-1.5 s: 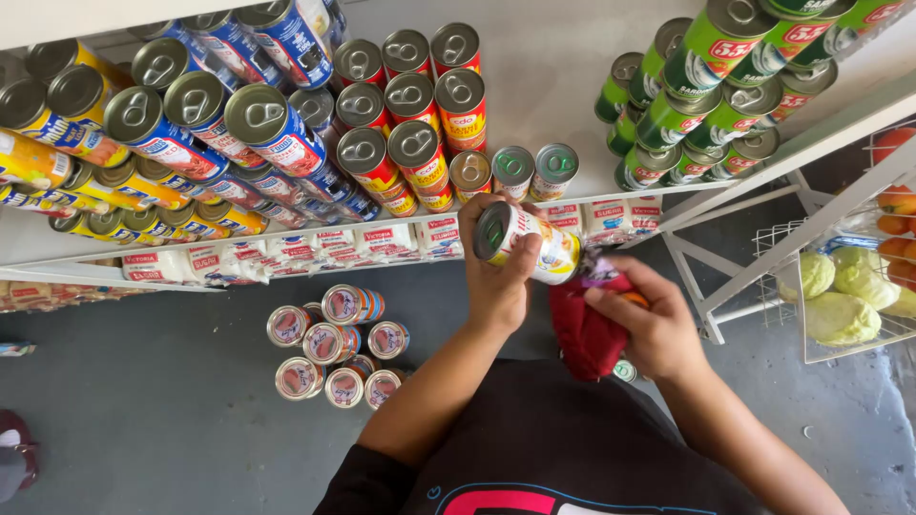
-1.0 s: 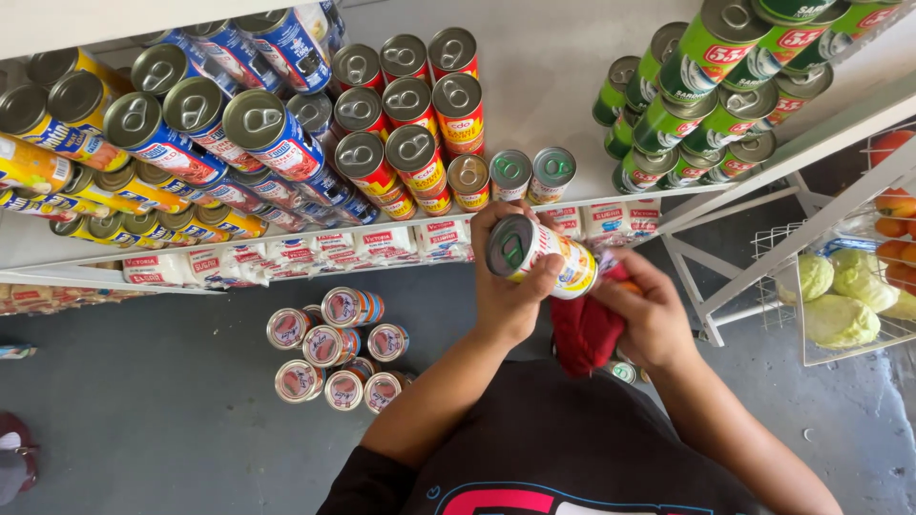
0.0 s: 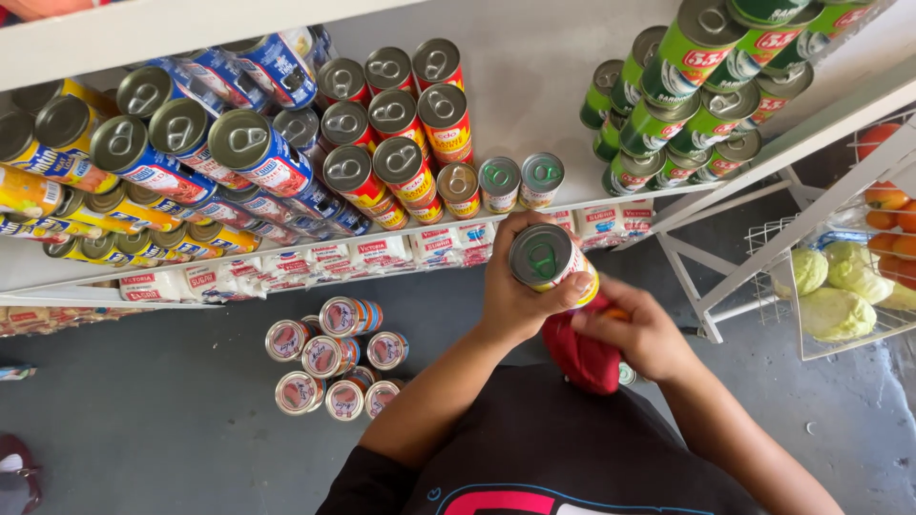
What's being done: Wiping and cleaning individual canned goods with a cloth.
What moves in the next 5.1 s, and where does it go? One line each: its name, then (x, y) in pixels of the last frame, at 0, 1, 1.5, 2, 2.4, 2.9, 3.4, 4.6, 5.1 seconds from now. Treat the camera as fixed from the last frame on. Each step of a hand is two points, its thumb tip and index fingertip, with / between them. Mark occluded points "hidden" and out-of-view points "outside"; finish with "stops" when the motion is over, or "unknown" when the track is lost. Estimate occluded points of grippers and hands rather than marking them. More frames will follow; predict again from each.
white and yellow can with green pull-tab lid: (552, 266) (602, 157) (588, 156) (581, 163) (588, 163) (605, 187) stops
red patterned cloth: (584, 346) (604, 187) (594, 190) (599, 251) (588, 240) (685, 329) (626, 340) (651, 326) (647, 318)
white and yellow can with green pull-tab lid: hidden (585, 311) (585, 311) (585, 311) (585, 311) (585, 311) (585, 311) (626, 286) (617, 290)
left hand: (592, 283)/(548, 224) (597, 181)/(592, 128) (580, 177)/(579, 129) (570, 181)/(574, 136) (572, 185)/(581, 138) (612, 281)/(623, 261) (570, 347)/(572, 326) (623, 278)/(617, 258) (596, 256)/(622, 240)
right hand: (572, 327)/(565, 296) (585, 193)/(617, 188) (574, 193)/(603, 187) (586, 211)/(599, 185) (572, 196)/(594, 190) (669, 295)/(675, 279) (616, 345)/(614, 336) (622, 353)/(617, 329) (644, 338)/(653, 323)

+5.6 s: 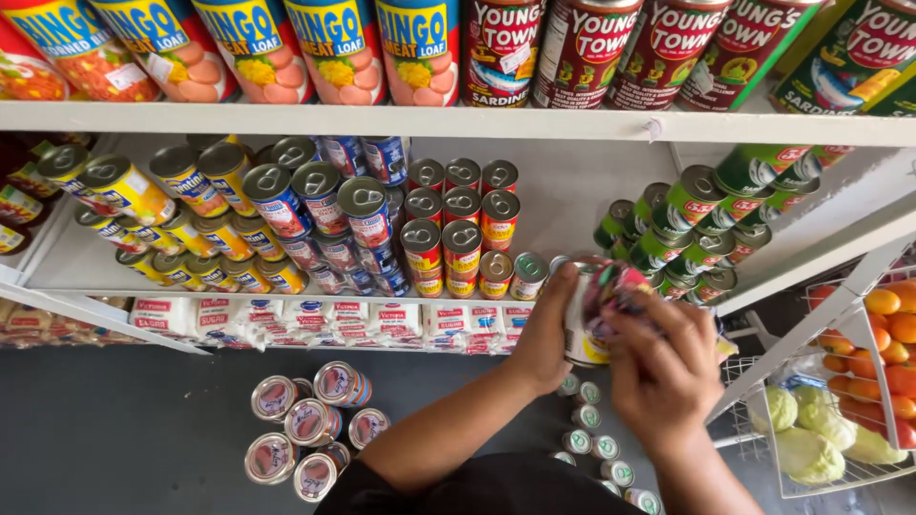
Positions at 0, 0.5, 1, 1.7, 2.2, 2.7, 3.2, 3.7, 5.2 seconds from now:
red patterned cloth: (618, 303) (629, 266) (590, 301) (585, 327) (618, 303) (576, 371) (579, 333) (616, 298) (596, 331)
white and yellow can with green pull-tab lid: (585, 315) (559, 284) (545, 293) (549, 289) (567, 317) (564, 288) (538, 291) (563, 304) (565, 330)
left hand: (566, 268)/(608, 265) (562, 265)/(568, 242) (540, 256)/(553, 246) (516, 257)/(546, 262) (548, 278)/(579, 260) (553, 274)/(567, 256) (509, 273)/(540, 244) (557, 289)/(571, 262) (595, 370)/(592, 321)
right hand: (618, 334)/(613, 317) (667, 256)/(678, 231) (575, 328)/(596, 283) (581, 341)/(586, 314) (625, 323)/(629, 287) (577, 386)/(577, 362) (584, 353)/(583, 329) (618, 321)/(626, 283) (611, 353)/(591, 314)

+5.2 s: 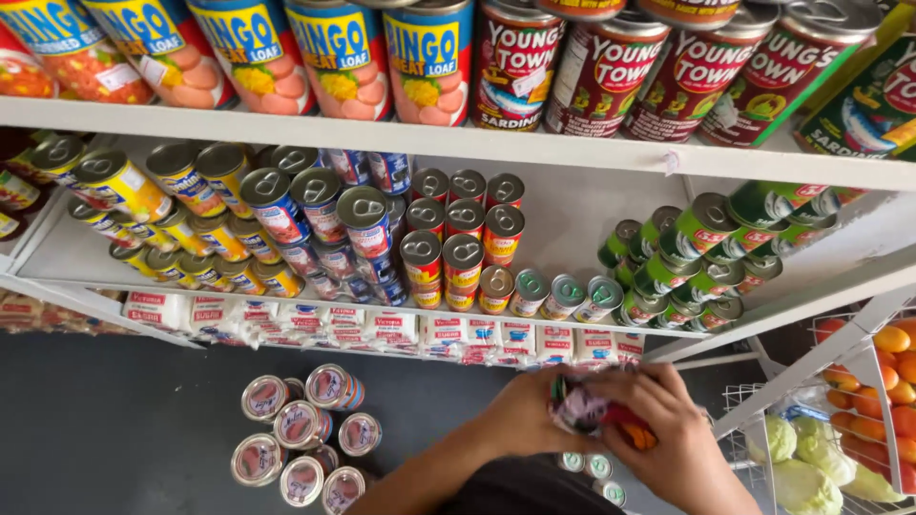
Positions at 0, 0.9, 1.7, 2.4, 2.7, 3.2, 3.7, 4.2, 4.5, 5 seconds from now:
red patterned cloth: (594, 408) (616, 422) (621, 420) (608, 434) (595, 417) (596, 456) (578, 394) (568, 416) (575, 424) (568, 390)
white and yellow can with green pull-tab lid: (561, 401) (574, 397) (578, 418) (567, 422) (562, 406) (559, 414) (552, 394) (535, 394) (542, 400) (532, 387)
left hand: (589, 451)/(590, 393) (573, 438)/(591, 376) (600, 465)/(593, 399) (596, 472)/(600, 409) (594, 457)/(587, 392) (563, 445)/(572, 391) (573, 427)/(576, 378) (552, 434)/(547, 378) (551, 436)/(558, 380) (570, 430)/(569, 360)
right hand: (608, 435)/(591, 389) (629, 452)/(612, 413) (630, 449)/(613, 399) (616, 462)/(601, 416) (614, 437)/(592, 389) (620, 476)/(589, 438) (588, 410)/(573, 370) (587, 436)/(561, 406) (595, 442)/(566, 408) (580, 411)/(563, 371)

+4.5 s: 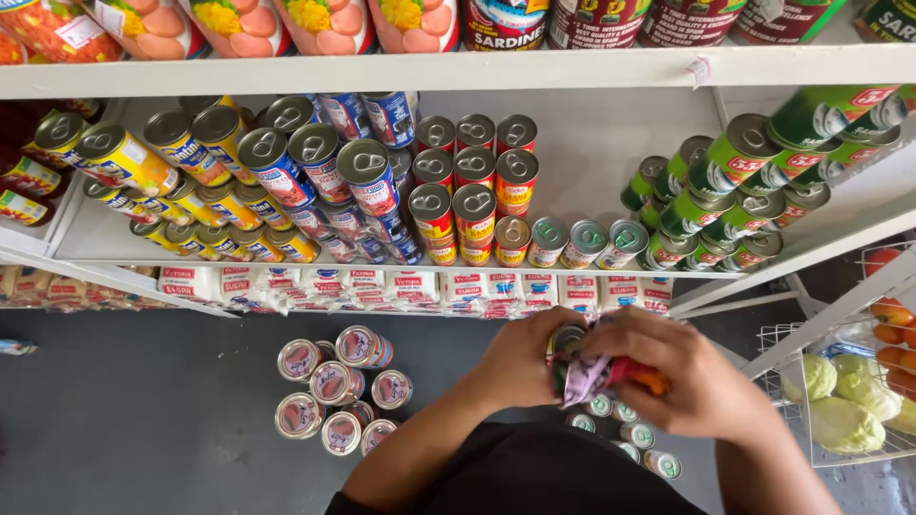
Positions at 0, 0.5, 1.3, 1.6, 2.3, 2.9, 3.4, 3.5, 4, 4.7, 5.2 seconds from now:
red patterned cloth: (601, 373) (593, 339) (635, 359) (610, 357) (621, 331) (620, 328) (620, 299) (608, 316) (613, 316) (608, 322) (608, 301)
white and yellow can with green pull-tab lid: (565, 349) (554, 337) (591, 334) (579, 322) (580, 326) (583, 317) (591, 321) (578, 317) (578, 320) (576, 312) (585, 318)
left hand: (576, 385)/(581, 328) (596, 379)/(593, 308) (595, 342)/(601, 296) (585, 342)/(588, 286) (601, 335)/(587, 287) (598, 330)/(592, 277) (611, 336)/(593, 286) (595, 330)/(591, 283) (598, 332)/(585, 288) (589, 330)/(583, 276) (605, 340)/(588, 276)
right hand: (623, 391)/(591, 357) (606, 360)/(587, 320) (643, 364)/(637, 335) (619, 378)/(615, 348) (637, 339)/(618, 319) (629, 352)/(610, 325) (628, 316)/(610, 287) (612, 344)/(592, 320) (630, 340)/(610, 311) (626, 342)/(600, 314) (622, 307)/(603, 280)

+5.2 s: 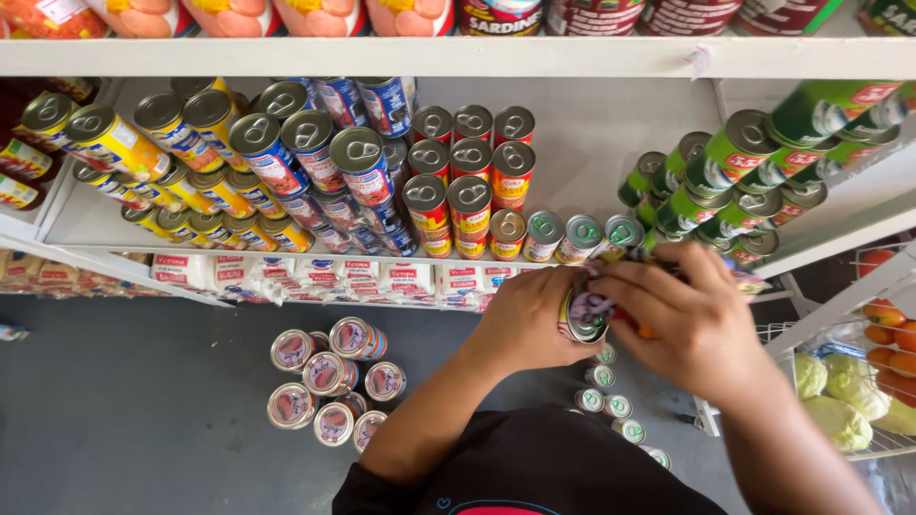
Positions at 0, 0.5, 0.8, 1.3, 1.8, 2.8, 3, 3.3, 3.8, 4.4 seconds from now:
red patterned cloth: (603, 298) (585, 326) (579, 323) (582, 335) (569, 334) (591, 316) (643, 301) (574, 317) (618, 299) (577, 304)
white and yellow can with green pull-tab lid: (580, 313) (561, 305) (551, 311) (548, 319) (547, 317) (565, 304) (554, 273) (524, 247) (545, 254) (548, 243)
left hand: (599, 336)/(584, 271) (579, 329)/(581, 268) (584, 345)/(573, 285) (571, 356)/(562, 292) (572, 352)/(566, 288) (595, 339)/(591, 292) (585, 306)/(573, 255) (517, 229)/(521, 218) (503, 211)/(529, 212) (504, 201)/(540, 215)
right hand: (617, 304)/(598, 276) (601, 346)/(578, 316) (587, 340)/(576, 309) (597, 353)/(575, 326) (589, 348)/(564, 320) (611, 325)/(586, 300) (640, 316)/(628, 287) (577, 343)/(575, 310) (618, 313)/(629, 285) (593, 327)/(584, 304)

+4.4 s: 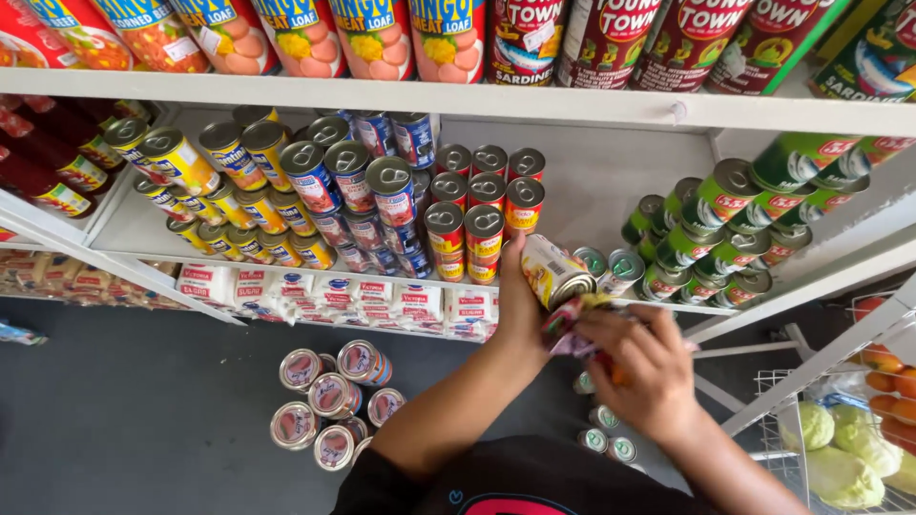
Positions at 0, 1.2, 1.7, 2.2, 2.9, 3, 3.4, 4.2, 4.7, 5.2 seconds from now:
red patterned cloth: (580, 329) (585, 323) (571, 346) (574, 329) (582, 326) (549, 351) (555, 359) (575, 349) (611, 319) (613, 302)
white and yellow can with green pull-tab lid: (554, 275) (557, 285) (547, 296) (542, 297) (545, 296) (553, 296) (549, 297) (559, 301) (560, 321) (567, 336)
left hand: (516, 235)/(548, 248) (532, 253)/(565, 261) (524, 258)/(562, 272) (518, 264)/(551, 264) (522, 256)/(557, 265) (526, 256)/(567, 262) (520, 255)/(547, 269) (530, 257)/(571, 280) (527, 270)/(546, 300) (556, 290)/(569, 299)
right hand: (595, 353)/(586, 329) (601, 342)/(591, 316) (586, 371)/(569, 337) (593, 346)/(577, 317) (600, 345)/(586, 315) (574, 369)/(556, 344) (575, 378)/(557, 351) (567, 360)/(568, 341) (601, 323)/(610, 299) (603, 298)/(611, 279)

